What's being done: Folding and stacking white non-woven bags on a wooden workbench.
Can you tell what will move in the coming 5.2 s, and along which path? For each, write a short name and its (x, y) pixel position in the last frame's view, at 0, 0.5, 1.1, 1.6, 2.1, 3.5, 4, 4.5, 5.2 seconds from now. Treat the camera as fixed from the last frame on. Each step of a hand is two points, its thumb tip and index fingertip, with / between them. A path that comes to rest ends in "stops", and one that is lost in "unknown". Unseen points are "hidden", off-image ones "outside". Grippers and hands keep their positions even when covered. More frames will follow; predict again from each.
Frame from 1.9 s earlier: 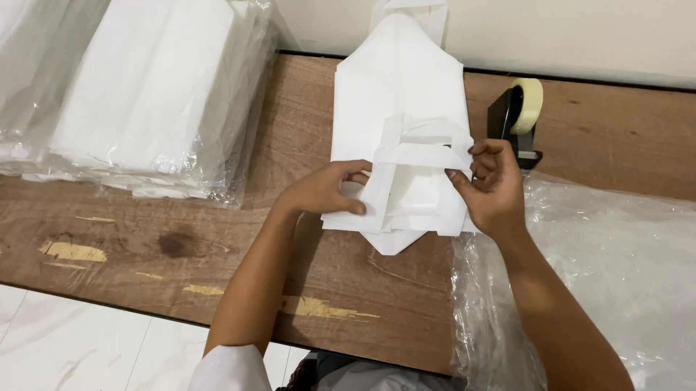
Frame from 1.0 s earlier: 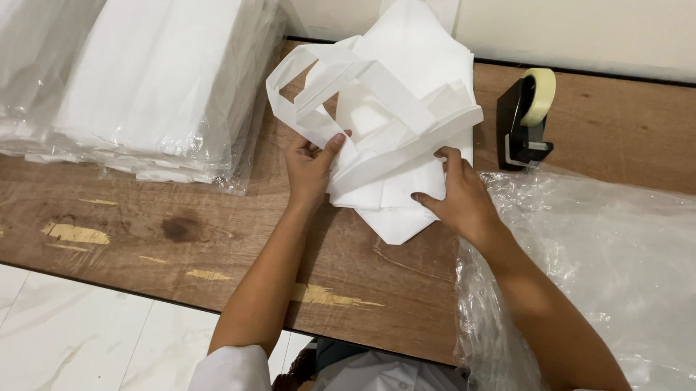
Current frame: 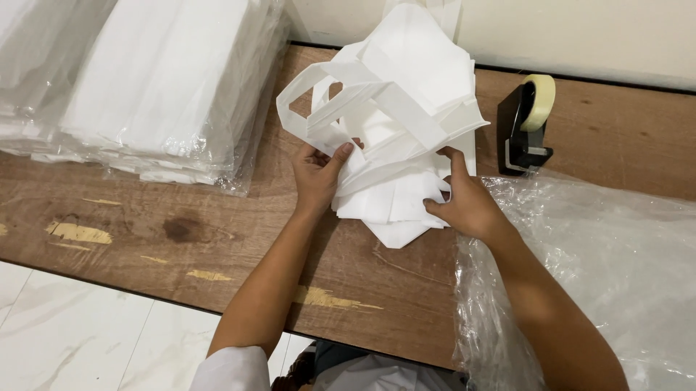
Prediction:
left hand: (356, 141)/(345, 137) (366, 150)/(357, 146) (397, 224)/(396, 203) (342, 142)/(346, 144) (324, 132)/(329, 135) (382, 189)/(377, 187) (337, 136)/(340, 142) (331, 130)/(335, 136) (348, 144)/(348, 146)
right hand: (427, 206)/(440, 154) (445, 274)/(410, 223) (452, 174)/(460, 155) (483, 160)/(487, 185) (420, 206)/(432, 166) (439, 181)/(456, 142) (418, 199)/(416, 189) (406, 203)/(417, 160) (441, 274)/(412, 188)

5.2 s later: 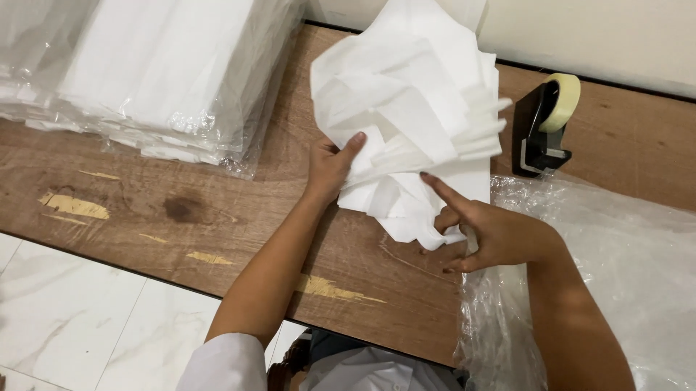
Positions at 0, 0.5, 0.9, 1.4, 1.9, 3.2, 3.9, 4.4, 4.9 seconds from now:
stack of white non-woven bags: (418, 111) (421, 120) (421, 117) (431, 122) (441, 129) (433, 130) stops
left hand: (363, 131)/(362, 134) (390, 176)/(394, 185) (411, 241)/(412, 182) (405, 211)/(405, 194) (401, 208)/(391, 181) (379, 235)/(389, 180) (378, 233)/(386, 175) stops
right hand: (452, 272)/(428, 181) (456, 198)/(473, 146) (463, 177)/(487, 132) (492, 238)/(500, 135) (467, 225)/(471, 143) (450, 214)/(470, 149) (449, 215)/(462, 155) (504, 136)/(522, 142) (510, 200)/(494, 197)

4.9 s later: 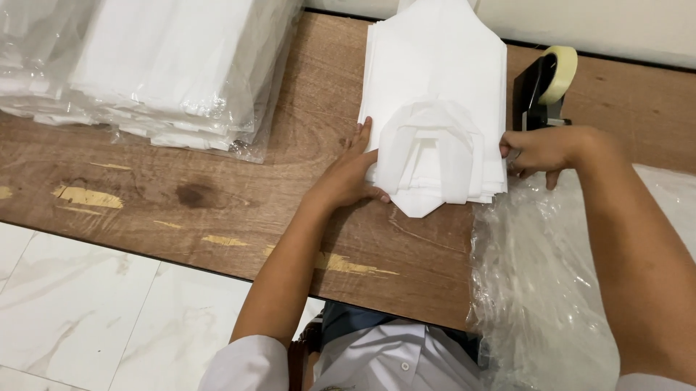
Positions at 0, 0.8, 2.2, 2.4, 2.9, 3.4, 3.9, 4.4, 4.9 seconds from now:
left hand: (389, 204)/(392, 147) (393, 204)/(392, 144) (398, 198)/(383, 145) (400, 196)/(385, 147) (402, 193)/(387, 145) (399, 195)/(381, 145) (398, 193)/(376, 144) (398, 193)/(382, 146) (396, 174)/(384, 163)
right hand: (517, 166)/(500, 166) (473, 212)/(483, 171) (478, 201)/(490, 173) (480, 201)/(490, 172) (480, 203)/(491, 171) (478, 199)/(488, 171) (479, 198)/(491, 168) stops

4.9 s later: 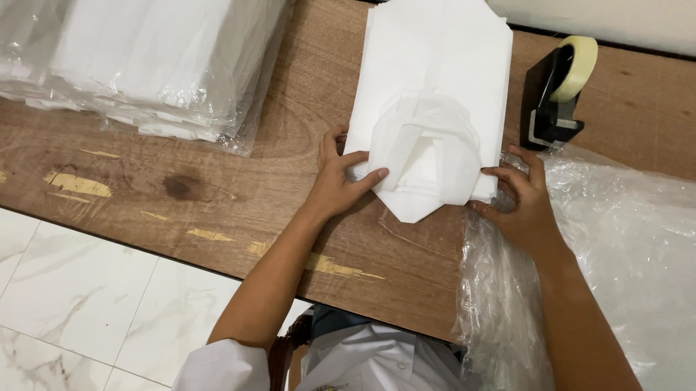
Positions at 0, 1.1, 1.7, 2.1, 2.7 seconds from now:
left hand: (386, 175)/(375, 162) (384, 167)/(363, 147) (384, 166)/(361, 145) (383, 165)/(354, 139) (367, 146)/(346, 131)
right hand: (471, 204)/(487, 170) (540, 207)/(534, 211) (458, 192)/(459, 169) (411, 197)/(393, 150) (410, 197)/(392, 145)

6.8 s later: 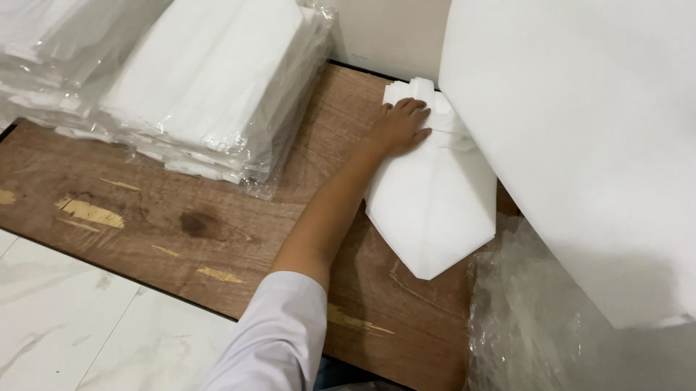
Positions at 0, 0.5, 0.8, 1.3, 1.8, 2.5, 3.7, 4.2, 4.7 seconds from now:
stack of white non-woven bags: hidden (450, 156) (463, 167) (465, 172) (460, 177) (458, 181) (427, 179) stops
stack of white non-woven bags: (432, 182) (411, 248) (409, 252) (389, 220) (410, 267) stops
left hand: (429, 130)/(429, 112) (415, 148)/(418, 117) (408, 140)/(411, 118) (400, 118)/(409, 109) (377, 104)/(375, 106) (394, 206)/(379, 193) (365, 205)/(372, 182) (365, 200)/(359, 160) (365, 195)/(359, 161)

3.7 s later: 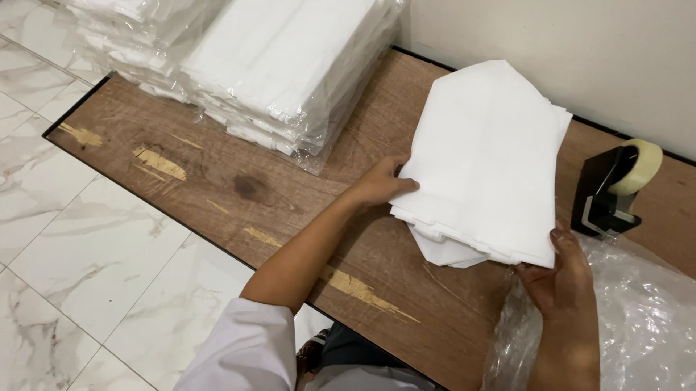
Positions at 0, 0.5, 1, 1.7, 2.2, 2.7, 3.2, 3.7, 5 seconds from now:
stack of white non-woven bags: (485, 168) (486, 171) (487, 171) (492, 176) (496, 176) (495, 180) (493, 179) (494, 176) (492, 171)
left hand: (417, 186)/(426, 165) (417, 181)/(415, 142) (416, 178)/(415, 144) (419, 181)/(418, 150) (424, 185)/(420, 150) (422, 189)/(417, 153) (422, 188)/(422, 156) (497, 223)/(505, 181) (549, 322)/(568, 313)
right hand: (549, 233)/(552, 217) (510, 239)/(545, 218) (509, 242)/(552, 216) (514, 244)/(555, 210) (520, 246)/(559, 213) (519, 247)/(554, 214) (516, 249)/(551, 213) (514, 246)/(533, 220) (584, 245)/(592, 238)

